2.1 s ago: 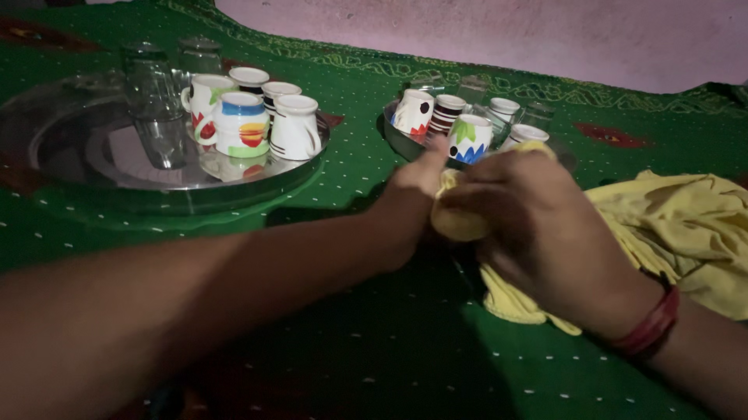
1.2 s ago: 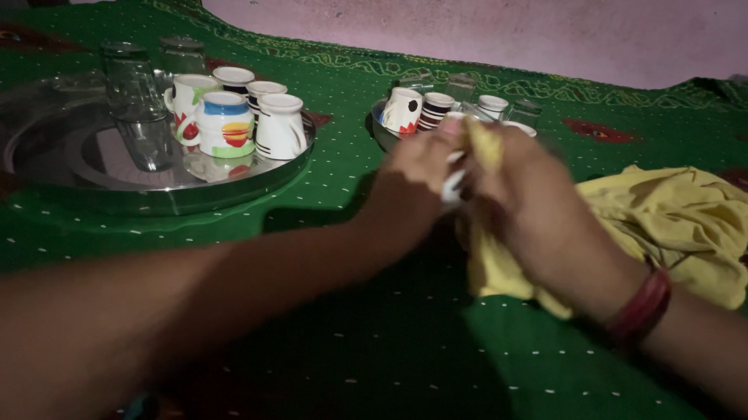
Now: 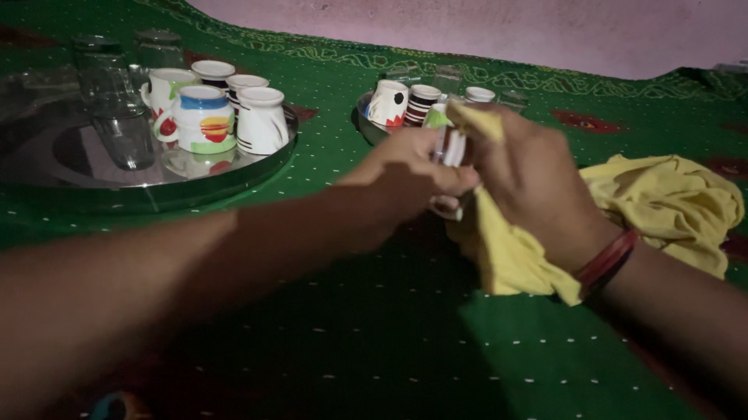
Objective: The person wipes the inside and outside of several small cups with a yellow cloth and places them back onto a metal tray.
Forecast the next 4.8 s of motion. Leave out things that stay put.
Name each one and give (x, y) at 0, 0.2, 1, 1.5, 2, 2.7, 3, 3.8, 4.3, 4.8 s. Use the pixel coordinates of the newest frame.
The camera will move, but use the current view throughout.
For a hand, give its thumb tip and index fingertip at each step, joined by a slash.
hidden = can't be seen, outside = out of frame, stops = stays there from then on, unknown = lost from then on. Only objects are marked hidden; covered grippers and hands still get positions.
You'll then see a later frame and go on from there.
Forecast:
brown and white striped cup: (449, 163) (475, 177) (423, 178) (412, 177) (416, 176) (437, 196) (421, 207) (415, 193) (463, 200) (445, 208)
yellow cloth: (614, 210) (554, 233) (583, 209) (524, 213) (611, 211) (611, 217) (606, 216) (626, 218) (631, 203) (615, 208)
left hand: (470, 178)/(476, 171) (478, 213)/(491, 175) (427, 135)/(433, 155) (425, 135)/(445, 148) (405, 146)/(421, 167) (426, 132)/(438, 172) (402, 101)/(447, 148) (433, 171)/(437, 167) (441, 226)/(463, 222) (446, 217)/(442, 228)
right hand: (464, 131)/(453, 109) (497, 142)/(475, 156) (522, 146)/(505, 153) (470, 138)/(466, 141) (432, 192)/(423, 125) (460, 168)/(448, 151) (427, 196)/(417, 175) (456, 212)/(427, 149) (478, 169)/(446, 165) (479, 148)/(460, 161)

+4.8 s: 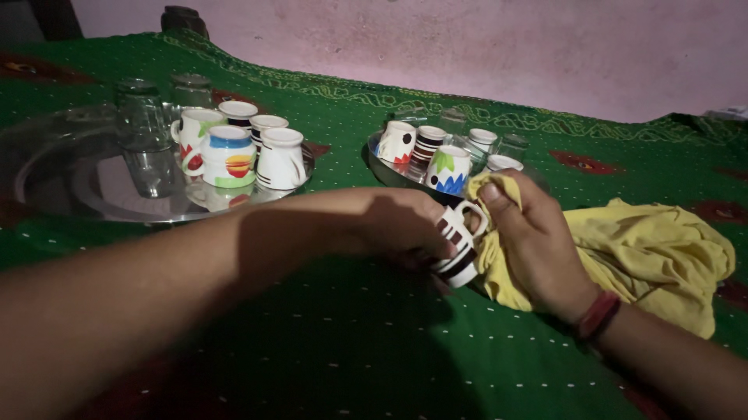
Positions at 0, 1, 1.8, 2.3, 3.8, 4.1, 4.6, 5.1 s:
brown and white striped cup: (456, 247) (444, 245) (439, 254) (433, 250) (460, 276) (452, 253) (481, 260) (488, 267)
yellow cloth: (619, 254) (607, 251) (599, 248) (608, 259) (630, 263) (626, 261) (640, 254) (579, 277)
left hand: (456, 256)/(453, 266) (448, 237)/(452, 235) (448, 240)/(447, 234) (451, 231)/(451, 235) (490, 275)/(494, 250) (458, 257)/(460, 257) (477, 289)/(470, 258) (471, 259)/(490, 236)
right hand: (488, 192)/(470, 203) (471, 220)/(455, 194) (479, 233)/(444, 206) (452, 268)/(457, 214) (490, 248)/(452, 217) (511, 249)/(494, 258) (493, 225)/(491, 191) (559, 224)/(539, 228)

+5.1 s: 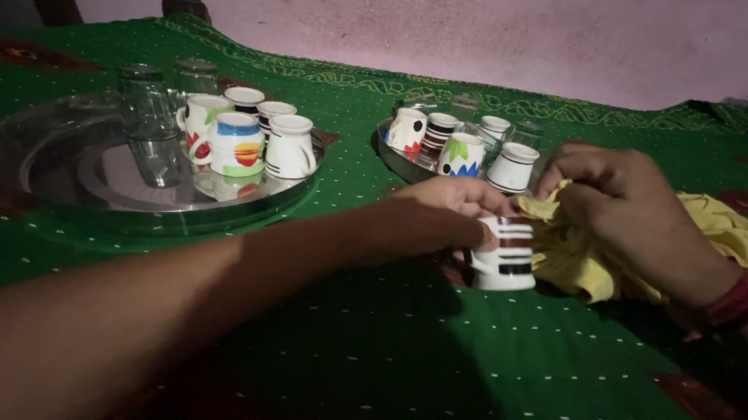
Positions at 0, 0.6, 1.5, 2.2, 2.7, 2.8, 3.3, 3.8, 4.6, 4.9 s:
brown and white striped cup: (504, 252) (489, 256) (476, 254) (456, 232) (468, 230) (464, 230) (451, 223) (475, 237) (473, 245) (470, 249)
yellow cloth: (596, 262) (650, 244) (652, 243) (653, 245) (665, 246) (657, 245) (634, 245) (662, 243) (640, 246) (648, 257)
left hand: (488, 243)/(506, 220) (492, 248)/(495, 239) (484, 243)/(495, 244) (457, 246)/(464, 236) (455, 249)/(468, 239) (454, 251)/(469, 234) (460, 247)/(461, 233) (456, 258)/(465, 254) (457, 277)/(467, 275) (479, 249)/(471, 252)
right hand: (576, 209)/(555, 213) (499, 212)/(484, 208) (500, 246)/(479, 222) (508, 256)/(487, 221) (506, 224)/(494, 210) (509, 234)/(497, 222) (494, 269)/(468, 235) (512, 220)/(504, 214) (486, 207)/(471, 202) (500, 214)/(486, 197)

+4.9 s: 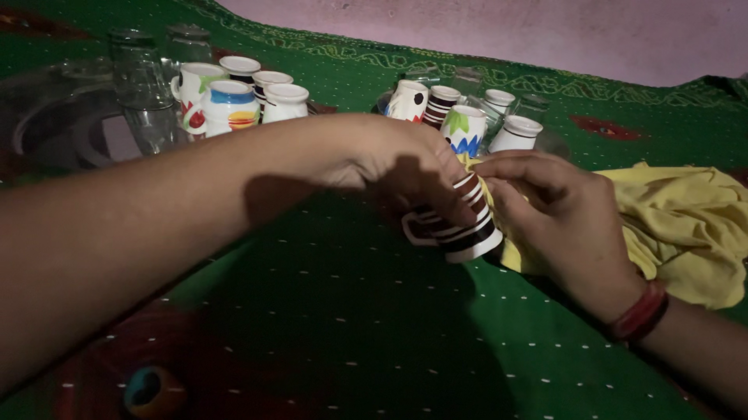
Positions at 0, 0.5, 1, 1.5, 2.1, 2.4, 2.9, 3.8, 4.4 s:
brown and white striped cup: (463, 222) (433, 214) (457, 208) (434, 192) (417, 213) (433, 217) (459, 239) (478, 241) (468, 206)
yellow cloth: (643, 228) (621, 224) (625, 222) (621, 221) (626, 222) (627, 221) (621, 222) (634, 221) (626, 215)
left hand: (472, 221)/(464, 226) (442, 188)/(445, 193) (473, 196)/(475, 194) (450, 118)/(445, 179) (469, 150)/(413, 189) (467, 134)/(447, 185) (501, 216)/(459, 203) (502, 256)/(473, 247) (478, 205)/(476, 211)
right hand: (494, 187)/(481, 169) (471, 233)/(452, 210) (493, 191)/(477, 155) (469, 221)/(449, 193) (483, 232)/(457, 199) (481, 221)/(457, 191) (466, 203)/(464, 188) (490, 192)/(478, 178) (488, 179)/(473, 155)

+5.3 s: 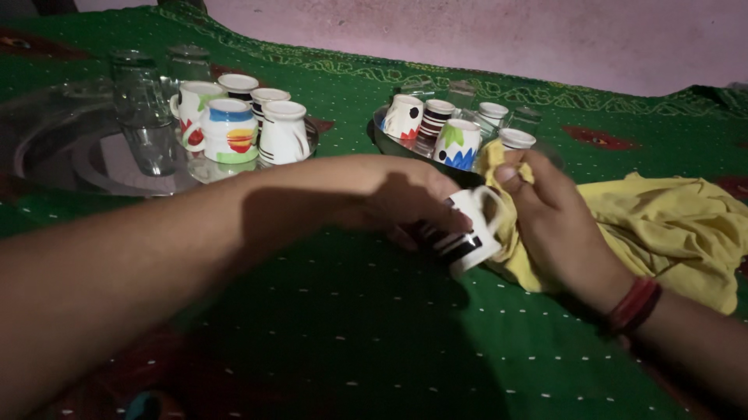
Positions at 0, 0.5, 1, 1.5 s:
brown and white striped cup: (463, 233) (455, 229) (442, 243) (452, 208)
left hand: (474, 227)/(461, 241) (460, 208)/(453, 220) (496, 172)/(476, 229) (461, 169)/(458, 195)
right hand: (501, 176)/(488, 178) (492, 215)/(476, 210) (480, 227)/(464, 210) (499, 197)/(493, 191)

